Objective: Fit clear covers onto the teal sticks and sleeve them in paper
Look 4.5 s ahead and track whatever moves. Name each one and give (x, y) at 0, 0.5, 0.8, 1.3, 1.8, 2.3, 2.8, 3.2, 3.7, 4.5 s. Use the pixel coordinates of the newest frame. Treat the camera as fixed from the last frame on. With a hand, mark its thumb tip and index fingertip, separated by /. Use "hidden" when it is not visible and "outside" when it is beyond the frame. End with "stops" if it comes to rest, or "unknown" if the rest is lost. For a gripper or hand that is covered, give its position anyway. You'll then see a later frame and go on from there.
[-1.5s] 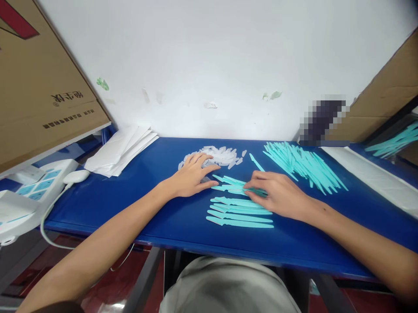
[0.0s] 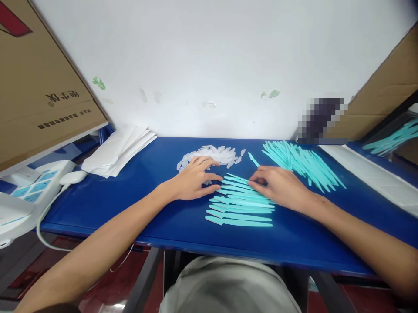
teal stick: (255, 161) (255, 161) (256, 160) (263, 156) hidden hidden hidden hidden hidden hidden
teal stick: (242, 179) (253, 170) (252, 162) hidden hidden hidden hidden hidden hidden hidden
teal stick: hidden hidden hidden hidden (243, 186) (241, 184) (240, 181) (252, 171) (250, 159) (238, 174)
clear plastic cover: hidden hidden hidden hidden hidden (207, 181) (211, 178) (209, 177) (208, 177) (220, 172)
left hand: (220, 189)/(223, 183) (220, 189)/(224, 182) (220, 189)/(224, 182) (219, 186)/(224, 181) (219, 191)/(230, 182) (207, 177)/(210, 173) (210, 181)/(213, 178) (213, 178)/(220, 172) (206, 166)/(217, 165) (220, 177)/(222, 174)
right hand: (250, 182)/(252, 184) (259, 174)/(266, 181) (257, 164)/(264, 173) (255, 171)/(263, 175) (247, 190)/(248, 188) (247, 186)/(246, 185) (250, 183)/(250, 185) (254, 173)/(259, 180) (257, 164)/(258, 168) (253, 176)/(245, 175)

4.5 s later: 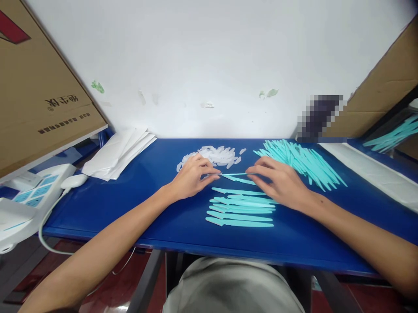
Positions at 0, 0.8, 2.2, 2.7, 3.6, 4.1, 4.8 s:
teal stick: (238, 174) (237, 173) (243, 176) (242, 165) (237, 176) (242, 180) (242, 180)
teal stick: (239, 191) (239, 191) (239, 191) (239, 191) (239, 191) (235, 192) (237, 177)
left hand: (219, 177)/(221, 175) (220, 176)/(222, 173) (204, 177)/(209, 177) (214, 162)/(211, 161) (212, 171)/(214, 168) (209, 176)/(213, 177) (207, 162)/(210, 160)
right hand: (252, 176)/(245, 175) (254, 174)/(249, 172) (253, 179)/(258, 182) (254, 170)/(252, 170) (249, 176)/(249, 178) (249, 191)/(251, 194) (251, 180)/(254, 182)

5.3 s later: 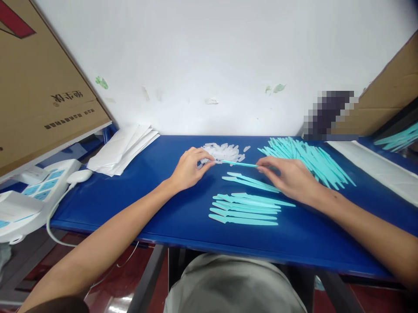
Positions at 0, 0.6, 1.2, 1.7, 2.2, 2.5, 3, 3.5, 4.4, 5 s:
teal stick: (244, 164) (240, 171) (244, 163) (242, 182) (240, 182) (240, 182) (240, 182) hidden hidden hidden
teal stick: (263, 199) (263, 199) (263, 199) (263, 199) (250, 197) (250, 196) (246, 190) (246, 178) (241, 175) (239, 178)
clear plastic cover: (218, 162) (228, 170) (223, 162) (227, 178) (227, 179) (227, 179) hidden hidden hidden hidden
clear plastic cover: hidden hidden hidden hidden hidden (200, 168) (216, 181) (221, 182) (224, 177) (231, 179)
left hand: (215, 163)/(215, 163) (225, 169)/(225, 169) (219, 164)/(217, 164) (207, 158)/(207, 159) (199, 162)/(198, 160) (201, 168)/(197, 168) (215, 181)/(216, 180) (220, 184)/(215, 181) (224, 179)/(220, 178) (235, 181)/(229, 180)
right hand: (260, 169)/(257, 168) (257, 172)/(251, 172) (263, 166)/(258, 166) (259, 176)/(258, 179) (259, 198)/(260, 199) (258, 197)/(261, 202) (256, 192)/(254, 195) (254, 183)/(255, 187) (256, 179)/(254, 180) (250, 182)/(248, 183)

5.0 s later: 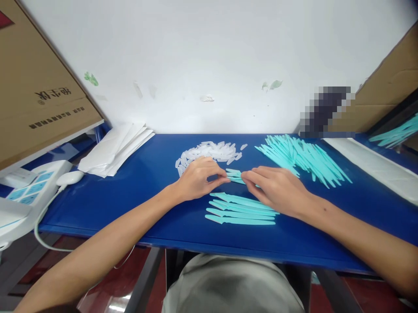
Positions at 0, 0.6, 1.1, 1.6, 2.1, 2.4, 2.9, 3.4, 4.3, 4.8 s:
teal stick: (235, 177) (236, 181) (237, 186) (237, 186) (237, 186) (237, 186) (237, 186) (237, 186) hidden hidden
teal stick: (244, 199) (244, 199) (244, 199) (235, 196) (239, 175) (236, 174) (234, 176) (237, 180) hidden hidden
teal stick: (238, 200) (238, 200) (238, 200) (238, 200) (238, 200) (238, 200) (238, 200) (238, 200) (234, 178) (238, 162)
clear plastic cover: hidden hidden (189, 168) (199, 169) (211, 173) (216, 173) (224, 176) (223, 179) hidden hidden
clear plastic cover: hidden hidden hidden hidden hidden hidden hidden (192, 173) (200, 160) (205, 151)
left hand: (231, 181)/(226, 180) (192, 152)/(191, 158) (191, 164)/(189, 165) (198, 173)/(198, 171) (206, 174)/(207, 175) (208, 175)/(210, 177) (221, 178)/(222, 179) (192, 174)/(194, 170) (202, 160)/(206, 160) (199, 154)/(207, 152)
right hand: (247, 181)/(245, 182) (249, 182)/(248, 183) (245, 201)/(244, 201) (248, 199)/(247, 202) (251, 182)/(246, 182) (252, 180)/(246, 180) (251, 181)/(246, 180) (251, 179)/(248, 178) (255, 181)/(253, 182) (259, 168)/(257, 168)

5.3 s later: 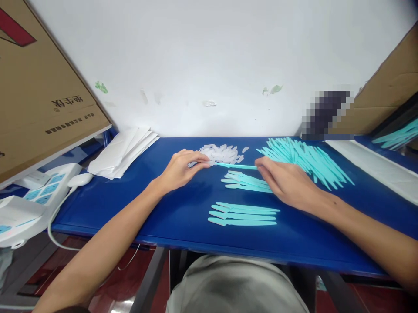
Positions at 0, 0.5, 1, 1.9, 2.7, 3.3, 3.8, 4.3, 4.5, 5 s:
teal stick: (247, 207) (247, 207) (247, 207) (240, 184) (242, 170) (244, 171) (243, 172) (242, 171) (236, 174) (233, 175)
clear plastic cover: hidden hidden hidden (205, 172) (217, 175) (220, 175) (220, 176) (221, 177) (222, 178) (226, 177)
left hand: (209, 165)/(209, 163) (212, 165)/(211, 163) (188, 159)/(188, 156) (200, 174)/(201, 175) (218, 176)/(215, 180) (218, 177)/(215, 182) (219, 179)/(216, 182) (220, 181)/(216, 185) (221, 181)/(218, 184) (225, 176)/(221, 181)
right hand: (261, 171)/(257, 170) (260, 174)/(259, 176) (255, 191)/(257, 195) (252, 191)/(254, 193) (259, 174)/(250, 169) (259, 174)/(251, 171) (259, 174)/(249, 171) (260, 173)/(250, 170) (258, 176)/(247, 174) (256, 181)/(244, 175)

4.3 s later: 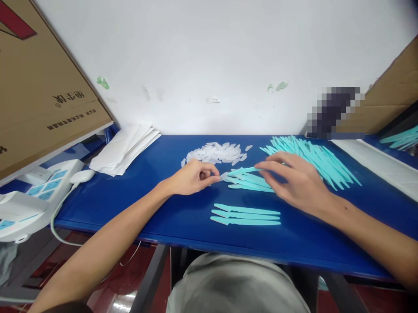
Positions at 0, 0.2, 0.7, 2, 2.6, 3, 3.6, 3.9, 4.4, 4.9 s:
teal stick: (247, 170) (240, 173) (238, 174) hidden hidden hidden hidden hidden hidden hidden
teal stick: (248, 210) (248, 210) (248, 210) (242, 201) (249, 173) (245, 170) (242, 170) (242, 178) (238, 195) (238, 195)
teal stick: (246, 216) (246, 216) (246, 216) (246, 216) (246, 216) (246, 216) (246, 216) (246, 216) (246, 216) (241, 206)
clear plastic cover: hidden hidden hidden (211, 183) (219, 172) (223, 167) (222, 166) (223, 175) hidden hidden
left hand: (222, 180)/(218, 183) (223, 179)/(220, 183) (228, 174)/(223, 179) (210, 183)/(205, 183) (214, 173)/(214, 173) (219, 168)/(220, 169) (219, 167)/(220, 168) (219, 170)/(222, 167) (209, 168)/(213, 166) (208, 169)/(212, 162)
right hand: (264, 172)/(254, 169) (261, 175)/(250, 172) (259, 180)/(247, 173) (254, 206)/(264, 208) (259, 178)/(259, 180) (259, 176)/(257, 177) (260, 175)/(255, 176) (257, 181)/(255, 184) (254, 207)/(254, 206) (255, 208)/(262, 214)

